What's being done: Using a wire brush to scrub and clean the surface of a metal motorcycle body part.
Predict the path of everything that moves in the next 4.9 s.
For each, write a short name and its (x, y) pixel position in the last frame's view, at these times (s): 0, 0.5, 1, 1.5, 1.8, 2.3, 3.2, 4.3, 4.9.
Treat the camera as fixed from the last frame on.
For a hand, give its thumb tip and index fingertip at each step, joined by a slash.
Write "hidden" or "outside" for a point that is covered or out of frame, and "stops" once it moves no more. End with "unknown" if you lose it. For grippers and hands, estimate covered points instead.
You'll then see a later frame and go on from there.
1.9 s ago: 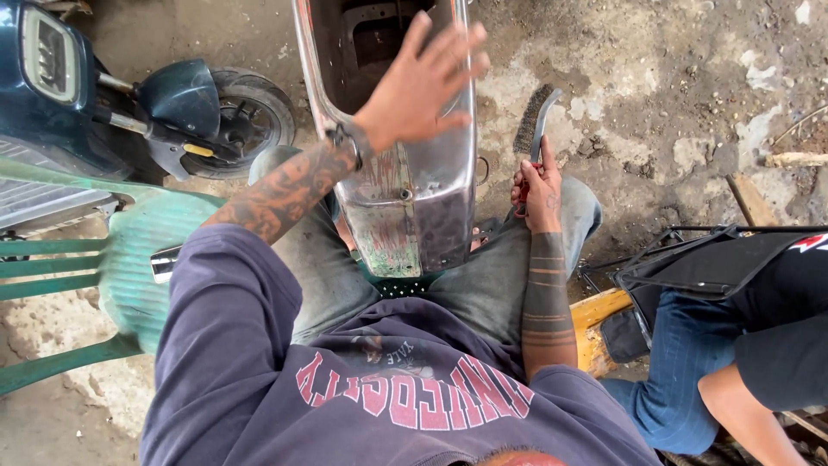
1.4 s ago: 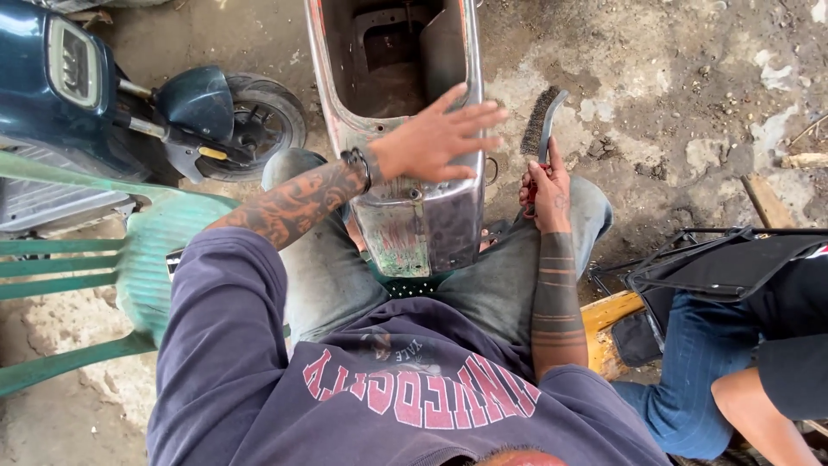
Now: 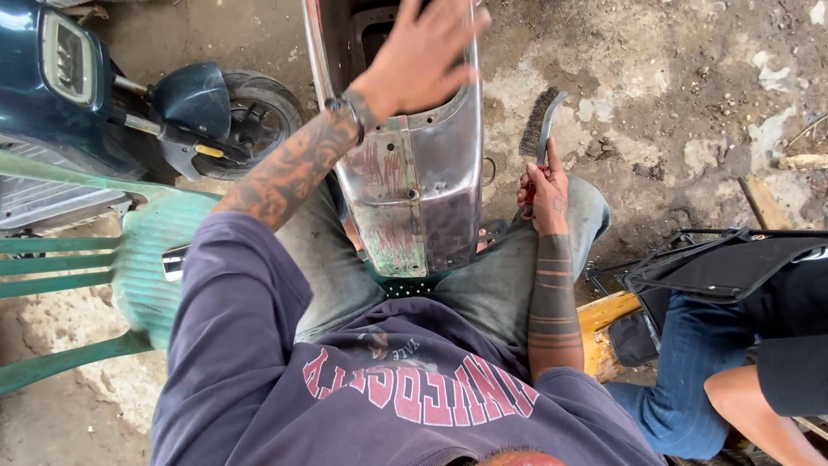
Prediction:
wire brush with red handle: (541, 151) (542, 151) (542, 152) (550, 155) (531, 176) (514, 206) (495, 197) (468, 174) (453, 147)
right hand: (531, 167)/(553, 138) (531, 168)/(553, 139) (529, 170)/(550, 143) (536, 178)/(560, 146) (518, 221)/(536, 180) (517, 253)/(522, 211) (494, 251)/(512, 207) (507, 204)/(503, 170) (474, 181)/(474, 154)

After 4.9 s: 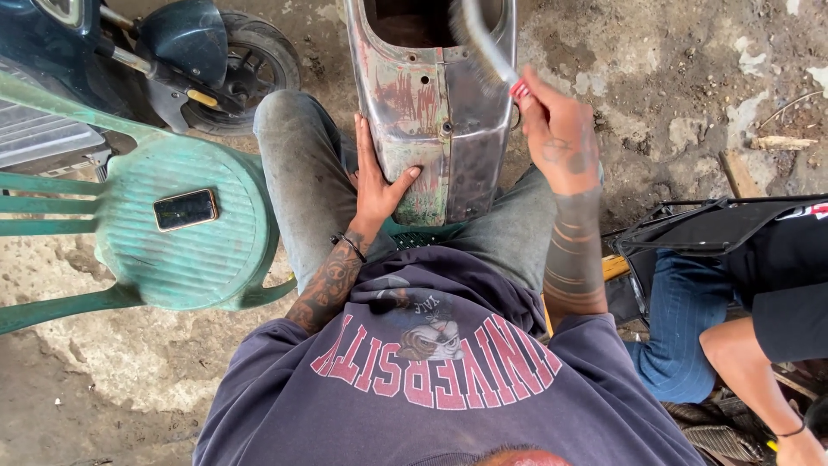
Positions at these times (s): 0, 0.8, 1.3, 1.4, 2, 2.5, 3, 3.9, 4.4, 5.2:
wire brush with red handle: (502, 67) (478, 103) (497, 96) (492, 118) (503, 120) (485, 134) (483, 134) (502, 128) (485, 130) (486, 125)
right hand: (522, 103)/(521, 77) (509, 135)/(503, 104) (527, 144)/(524, 112) (524, 155)/(522, 122) (529, 167)/(529, 136) (515, 173)/(514, 140) (518, 171)/(520, 139) (520, 176)/(523, 146) (511, 176)/(513, 145) (508, 171)/(512, 138)

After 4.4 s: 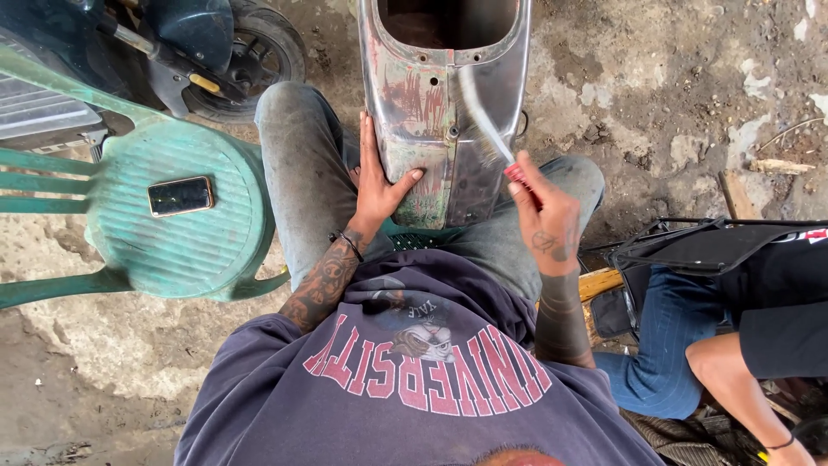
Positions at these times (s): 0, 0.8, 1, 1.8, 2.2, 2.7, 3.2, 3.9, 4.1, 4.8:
wire brush with red handle: (493, 136) (494, 131) (487, 130) (485, 110) (489, 94) (477, 83) (476, 80) (504, 54) (518, 50) (484, 77)
left hand: (422, 167)/(367, 114) (422, 166)/(366, 112) (421, 167)/(366, 113) (422, 166)/(366, 112) (421, 165)/(367, 112) (422, 166)/(373, 112) (410, 128)/(411, 90) (402, 114)/(410, 78) stops
right hand: (516, 184)/(521, 152) (514, 178)/(520, 145) (513, 176)/(520, 141) (506, 158)/(511, 126) (507, 143)/(513, 111) (504, 132)/(509, 99) (502, 127)/(506, 96) (513, 117)/(517, 82) (520, 112)/(524, 81) (506, 126)/(509, 93)

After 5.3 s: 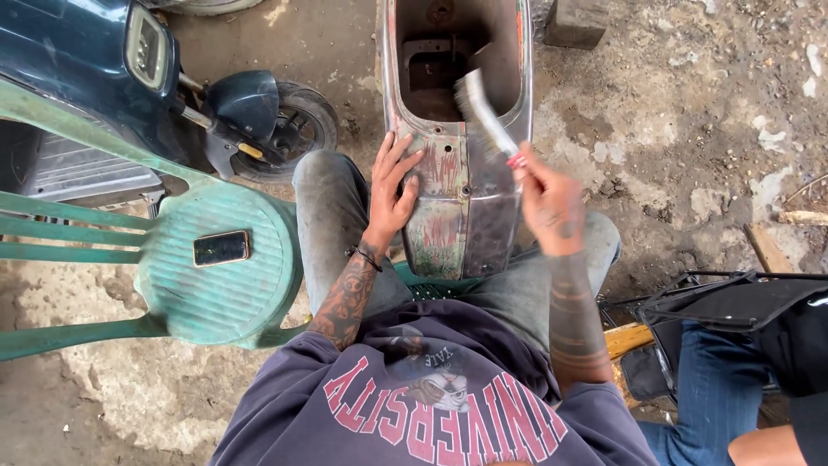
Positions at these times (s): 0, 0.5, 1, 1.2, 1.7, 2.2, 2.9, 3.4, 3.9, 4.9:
wire brush with red handle: (498, 132) (506, 167) (507, 162) (493, 165) (518, 140) (514, 161) (519, 101) (629, 152) (593, 153) (540, 119)
left hand: (415, 174)/(424, 151) (413, 172)/(423, 151) (419, 175)/(427, 151) (414, 174)/(423, 151) (416, 169)/(425, 151) (453, 125)/(452, 116) (452, 127)/(445, 120) (511, 145)/(481, 115) (517, 150)/(494, 116) (433, 129)/(443, 121)
right hand: (516, 173)/(517, 144) (527, 208)/(528, 182) (532, 200)/(538, 175) (526, 193)/(529, 167) (539, 176)/(534, 160) (523, 204)/(530, 174) (522, 153)/(530, 122) (618, 183)/(628, 163) (587, 189)/(590, 172) (556, 167)/(549, 135)

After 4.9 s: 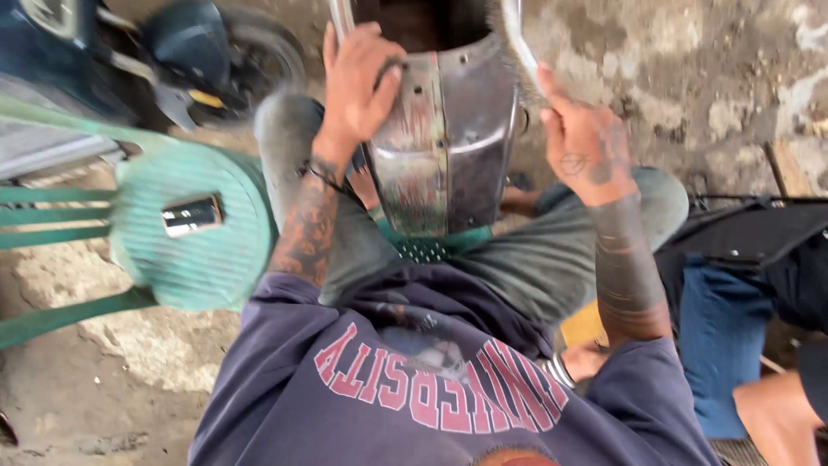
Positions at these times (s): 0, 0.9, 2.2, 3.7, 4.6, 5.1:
wire brush with red handle: (524, 54) (527, 67) (622, 85) stops
left hand: (393, 76)/(408, 60) (395, 81)/(407, 54) (482, 70)/(465, 56) unknown
right hand: (543, 117)/(535, 74) (541, 121)/(540, 86) (611, 111)/(632, 82) stops

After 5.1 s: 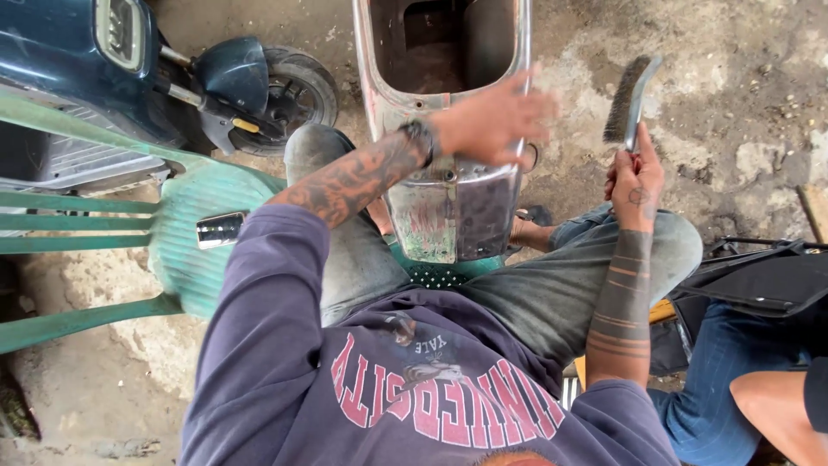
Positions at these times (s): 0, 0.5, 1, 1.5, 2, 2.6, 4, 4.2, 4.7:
left hand: (539, 163)/(556, 131) (551, 134)/(578, 91) (539, 107)/(553, 44) (508, 107)/(497, 37) (502, 106)/(497, 41) (486, 108)/(480, 38) (482, 112)/(481, 51) (488, 111)/(486, 51) (483, 112)/(479, 49)

